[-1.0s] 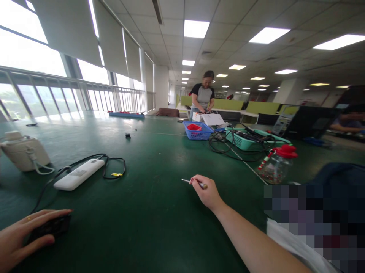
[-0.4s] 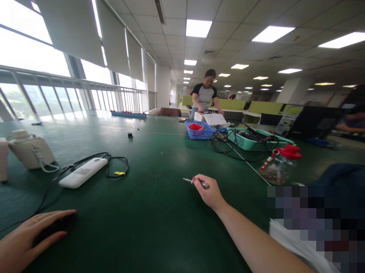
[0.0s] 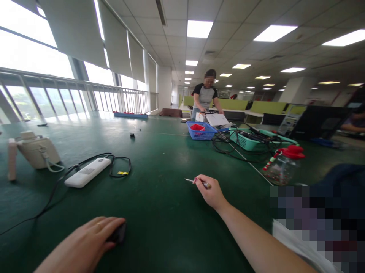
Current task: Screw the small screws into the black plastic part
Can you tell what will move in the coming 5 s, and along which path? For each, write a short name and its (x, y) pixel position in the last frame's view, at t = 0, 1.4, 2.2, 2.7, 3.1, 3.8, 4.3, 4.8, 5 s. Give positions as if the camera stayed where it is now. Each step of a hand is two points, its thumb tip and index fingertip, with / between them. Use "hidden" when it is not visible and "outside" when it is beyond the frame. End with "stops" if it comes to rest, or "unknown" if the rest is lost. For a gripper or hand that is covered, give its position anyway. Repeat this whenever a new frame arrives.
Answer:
small silver screwdriver: (198, 183) (195, 190) (192, 195) (192, 195) (194, 192) (200, 182) (198, 188) stops
right hand: (195, 179)/(193, 186) (189, 187)/(189, 193) (185, 193)/(187, 196) (186, 191)/(187, 195) (187, 190)/(189, 193) (193, 181)/(194, 185) (192, 184)/(192, 189) stops

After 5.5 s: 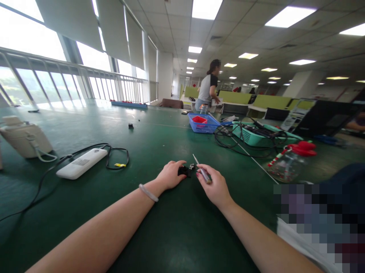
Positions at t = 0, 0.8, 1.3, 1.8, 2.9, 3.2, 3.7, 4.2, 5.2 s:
small silver screwdriver: (202, 171) (206, 174) (202, 178) (203, 174) (213, 169) (215, 167) (214, 168) (212, 168) (211, 170)
black plastic housing: (184, 171) (184, 172) (184, 172) (185, 173) (185, 172) (181, 182) (172, 208) (82, 220) (83, 219)
small black insert with metal contacts: (192, 168) (198, 172) (198, 172) (198, 172) (198, 172) (198, 172) (187, 226) (85, 231) hidden
left hand: (185, 176)/(186, 163) (185, 177)/(187, 167) (185, 177)/(188, 166) (186, 176)/(189, 166) (178, 167)/(181, 165) (201, 183)/(201, 170) (182, 220)/(188, 214) (81, 214)/(91, 214) (58, 227)/(73, 212)
right hand: (199, 173)/(197, 168) (204, 169)/(200, 174) (198, 176)/(193, 179) (201, 171)/(196, 174) (215, 164)/(209, 169) (217, 163)/(211, 166) (216, 164)/(210, 167) (211, 165)/(206, 169) (210, 166)/(205, 169)

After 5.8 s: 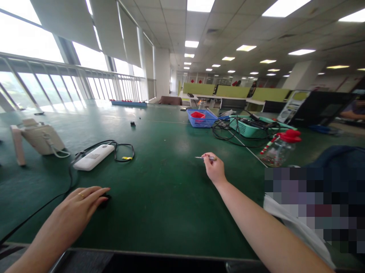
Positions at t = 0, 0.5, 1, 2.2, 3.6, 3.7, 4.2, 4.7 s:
small silver screwdriver: (206, 158) (206, 158) (206, 158) (204, 159) (202, 157) (200, 158) (198, 169) (194, 174)
black plastic housing: (103, 201) (102, 201) (97, 201) (100, 201) (186, 161) stops
left hand: (105, 199)/(109, 189) (102, 200)/(103, 190) (86, 198)/(95, 184) (99, 204)/(110, 188) (188, 164)/(190, 154) (186, 165)/(188, 155) (185, 164)/(188, 158) (185, 164)/(188, 158)
right hand: (205, 155)/(202, 159) (205, 155)/(201, 159) (204, 156)/(201, 159) (203, 156)/(200, 161) (200, 158)/(198, 157) (198, 159)/(196, 159) (193, 165)/(194, 170) (188, 172)/(189, 174)

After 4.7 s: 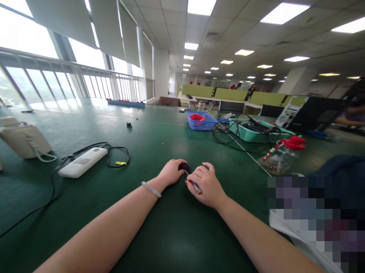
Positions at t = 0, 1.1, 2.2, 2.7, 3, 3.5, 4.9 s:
small silver screwdriver: (194, 184) (202, 174) (202, 175) (210, 167) (206, 166) (212, 167) (210, 168)
black plastic housing: (184, 168) (183, 168) (183, 169) (184, 166) (184, 169) (188, 172) (78, 208)
left hand: (184, 171)/(187, 164) (185, 173)/(186, 164) (186, 175)/(187, 165) (183, 165)/(187, 156) (176, 164)/(180, 160) (192, 169)/(189, 159) (70, 208)/(79, 192)
right hand: (188, 181)/(189, 183) (196, 169)/(197, 174) (196, 171)/(195, 175) (204, 163)/(202, 167) (202, 165)/(201, 165) (215, 159)/(209, 168) (209, 162)/(205, 170)

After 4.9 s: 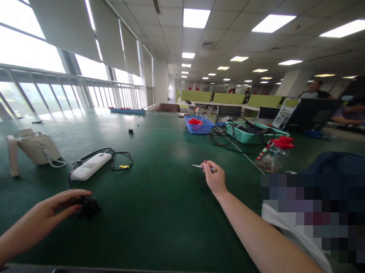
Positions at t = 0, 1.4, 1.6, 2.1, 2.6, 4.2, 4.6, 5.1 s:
black plastic housing: (87, 207) (88, 212) (89, 210) (86, 208) (90, 211) (89, 213) (94, 210) (135, 198)
left hand: (80, 207)/(87, 193) (76, 216)/(96, 208) (79, 213)/(92, 197) (76, 210)/(84, 197) (75, 213)/(96, 203) (73, 213)/(96, 205) (81, 212)/(102, 200) (131, 202)/(140, 190)
right hand: (204, 162)/(201, 169) (202, 163)/(200, 170) (203, 163)/(200, 170) (203, 163)/(200, 171) (202, 163)/(200, 171) (201, 165)/(200, 172) (199, 168)/(197, 175) (198, 168)/(195, 170)

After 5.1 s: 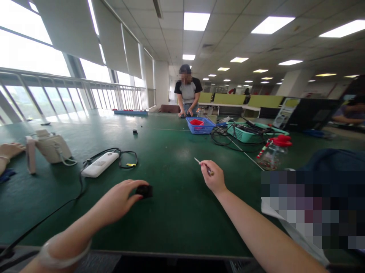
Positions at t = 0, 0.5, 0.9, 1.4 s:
small silver screwdriver: (205, 167) (196, 168) (196, 182) (192, 183)
black plastic housing: (144, 191) (183, 169) stops
left hand: (141, 195)/(148, 185) (181, 171)/(185, 165) stops
right hand: (201, 165)/(198, 167) (194, 169)/(193, 168) (192, 178)/(191, 181) (186, 183)/(186, 183)

